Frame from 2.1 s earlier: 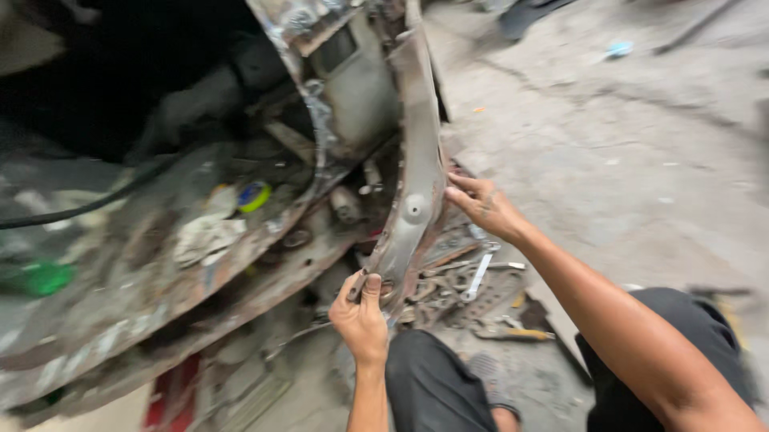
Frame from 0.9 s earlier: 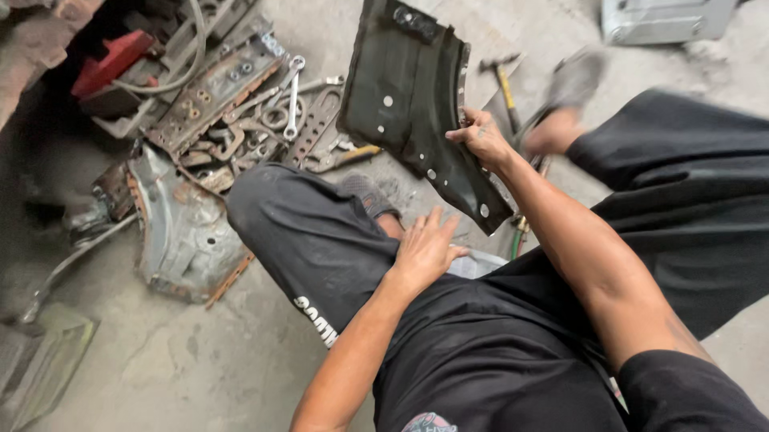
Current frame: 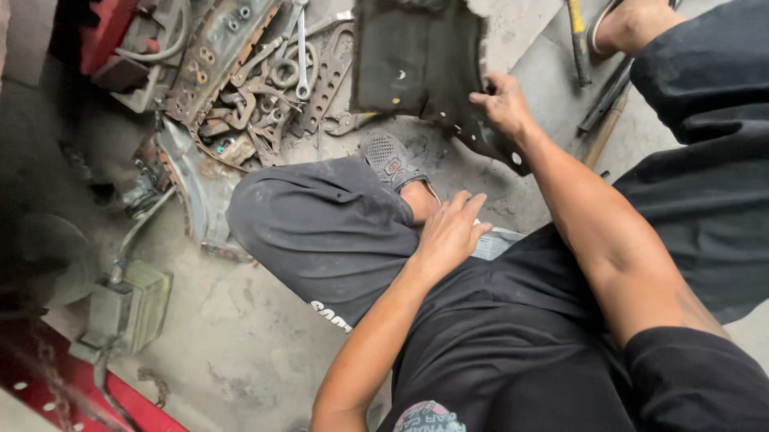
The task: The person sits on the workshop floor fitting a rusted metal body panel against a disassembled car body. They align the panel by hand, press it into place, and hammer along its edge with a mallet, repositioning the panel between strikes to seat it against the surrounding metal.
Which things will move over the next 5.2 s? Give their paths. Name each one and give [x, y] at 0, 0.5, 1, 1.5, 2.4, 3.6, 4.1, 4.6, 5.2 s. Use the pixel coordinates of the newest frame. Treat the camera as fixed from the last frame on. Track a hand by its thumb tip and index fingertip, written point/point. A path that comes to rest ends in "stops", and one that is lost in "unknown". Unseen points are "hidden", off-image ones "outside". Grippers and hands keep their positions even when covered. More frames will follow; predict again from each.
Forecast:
rusted curved metal body panel: [427, 72] [400, 70] [431, 66] [435, 65] [435, 65] [435, 65] [417, 65] [395, 92] [408, 105]
yellow-handled hammer: [578, 26] [578, 26] [578, 26] [583, 15] [503, 39] [503, 61] [485, 54] [465, 85] [521, 84]
left hand: [488, 228]/[481, 195] [499, 272]/[497, 231] [518, 251]/[527, 211] [512, 237]/[515, 197] [522, 229]/[525, 190] [503, 226]/[502, 190] [464, 176]/[455, 150] [378, 93]/[394, 88] [378, 124]/[377, 116]
right hand: [468, 96]/[466, 84] [445, 109]/[443, 93] [473, 108]/[469, 92] [576, 49]/[589, 18] [478, 89]/[481, 80] [478, 102]/[484, 88] [464, 106]/[469, 96] [457, 134]/[465, 110] [494, 137]/[503, 129]

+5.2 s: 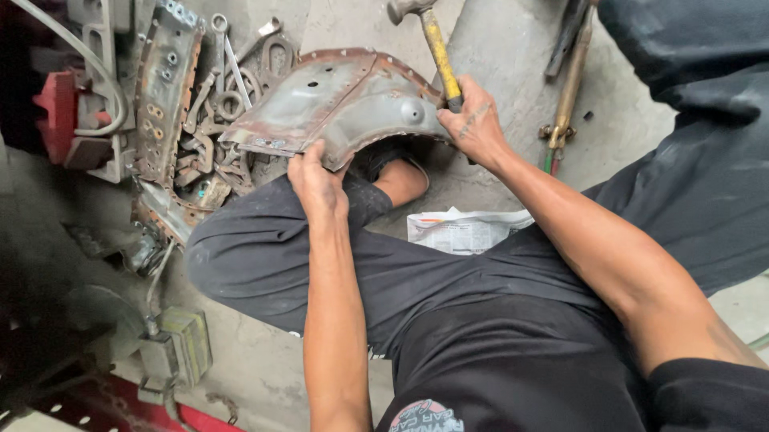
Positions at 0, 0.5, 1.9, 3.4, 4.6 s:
rusted curved metal body panel: [342, 106] [343, 102] [454, 114] [331, 26] [337, 74]
yellow-handled hammer: [440, 58] [430, 84] outside outside outside
left hand: [314, 138]/[316, 126] [315, 131]/[317, 126] [399, 109]/[383, 86] [244, 76]/[245, 73] [266, 58]/[266, 56]
right hand: [444, 111]/[452, 99] [436, 132]/[445, 115] outside [606, 13]/outside outside

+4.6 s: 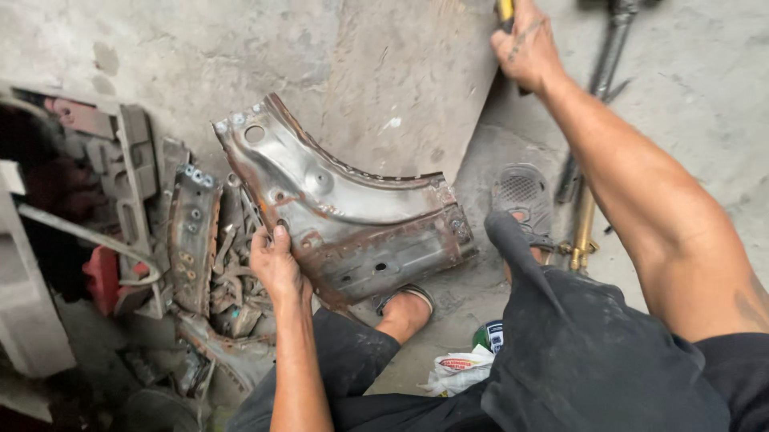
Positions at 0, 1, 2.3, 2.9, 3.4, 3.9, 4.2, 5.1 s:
rusted curved metal body panel: [348, 216] [401, 183] [446, 139] [437, 111] [631, 60] [566, 80] [413, 139] [358, 171]
yellow-handled hammer: [507, 14] hidden hidden [691, 67] stops
dark steel dolly block: hidden hidden hidden [332, 226] [388, 56] [401, 73] [429, 75] [416, 98]
left hand: [281, 226]/[281, 221] [323, 179]/[317, 172] [328, 129]/[335, 126] [348, 232]/[323, 220] [403, 66]/[402, 65] [390, 82]/[393, 50] [324, 142]/[336, 132] [288, 182]/[300, 180]
right hand: [492, 29]/[499, 4] [579, 127]/[585, 107] [518, 132]/[516, 118] [506, 134]/[519, 135] [729, 110]/[727, 73] [655, 141]/[659, 109] [507, 184]/[503, 179] [426, 115]/[423, 92]

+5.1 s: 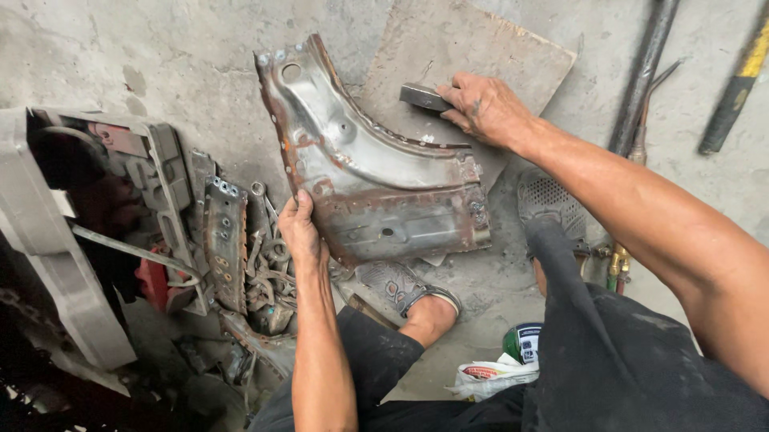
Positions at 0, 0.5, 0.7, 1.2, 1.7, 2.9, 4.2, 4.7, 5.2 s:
rusted curved metal body panel: [373, 174] [385, 158] [396, 157] [409, 130] stops
left hand: [302, 191]/[315, 187] [310, 181]/[323, 176] [319, 179]/[331, 173] [337, 158]/[351, 153] [345, 159]/[358, 153] [363, 153]/[356, 147] [363, 151]/[355, 147] [367, 144]/[342, 132] [369, 141]/[352, 131]
right hand: [439, 114]/[434, 90] [473, 93]/[460, 82] [490, 103]/[476, 102] [500, 93]/[491, 85] [502, 87]/[493, 83] [501, 88]/[493, 80] [516, 98]/[512, 99] stops

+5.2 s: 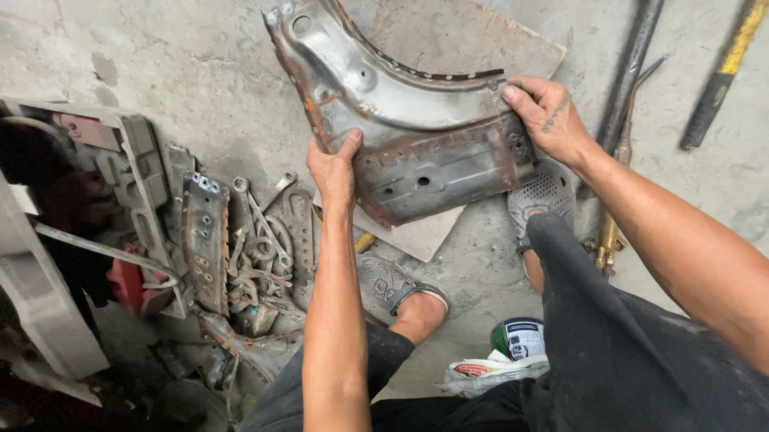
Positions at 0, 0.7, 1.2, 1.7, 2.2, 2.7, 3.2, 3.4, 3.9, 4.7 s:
rusted curved metal body panel: [396, 120] [396, 121] [397, 120] [385, 153] [410, 101] [415, 99] [420, 96] [418, 96] [415, 97] [440, 90]
left hand: [357, 132]/[339, 123] [356, 131]/[338, 123] [357, 132]/[338, 124] [343, 171]/[328, 163] [356, 105]/[348, 104] [360, 99]/[353, 102] [360, 94]/[352, 96] [360, 95]/[349, 100] [376, 105]/[318, 85] [469, 153]/[445, 92]
right hand: [505, 89]/[500, 89] [506, 88]/[498, 94] [506, 89]/[499, 92] [501, 130]/[495, 128] [522, 75]/[525, 58] [523, 90]/[532, 55] [521, 87]/[531, 51] [518, 91]/[534, 47] [517, 90]/[539, 58] [564, 159]/[577, 105]

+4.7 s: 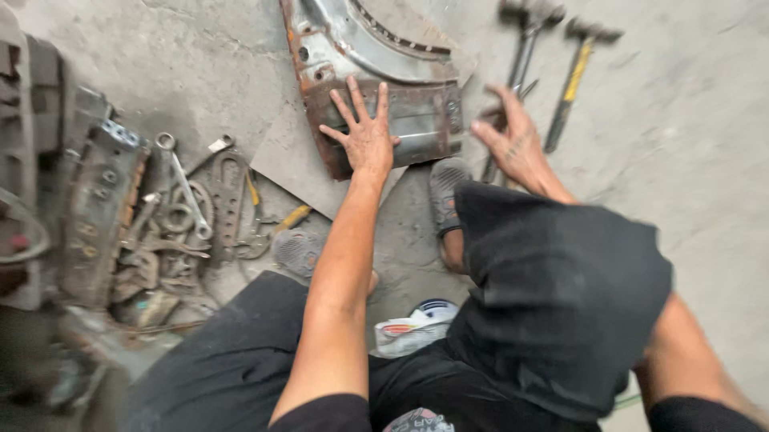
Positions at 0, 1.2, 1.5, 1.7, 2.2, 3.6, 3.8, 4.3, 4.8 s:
rusted curved metal body panel: [379, 84] [370, 85] [370, 82] [367, 81] [365, 81] [357, 86] [356, 87] [363, 95] [352, 87]
yellow-handled hammer: [574, 82] [572, 76] [581, 43] [475, 49] [428, 44] [414, 59] [411, 59] [404, 46] [407, 22]
left hand: [397, 142]/[383, 84] [301, 43]/[296, 56] [293, 40]/[298, 57] [295, 43]/[288, 49] [309, 65]/[303, 83] [286, 51]/[279, 58] [291, 19]/[269, 35] outside/[277, 17] outside
right hand: [471, 128]/[479, 92] [551, 88]/[566, 76] [551, 73]/[556, 63] [480, 98]/[483, 71] [450, 95]/[449, 61] [434, 110]/[430, 66] [434, 111]/[431, 69] [429, 95]/[424, 55] [431, 82]/[427, 38]

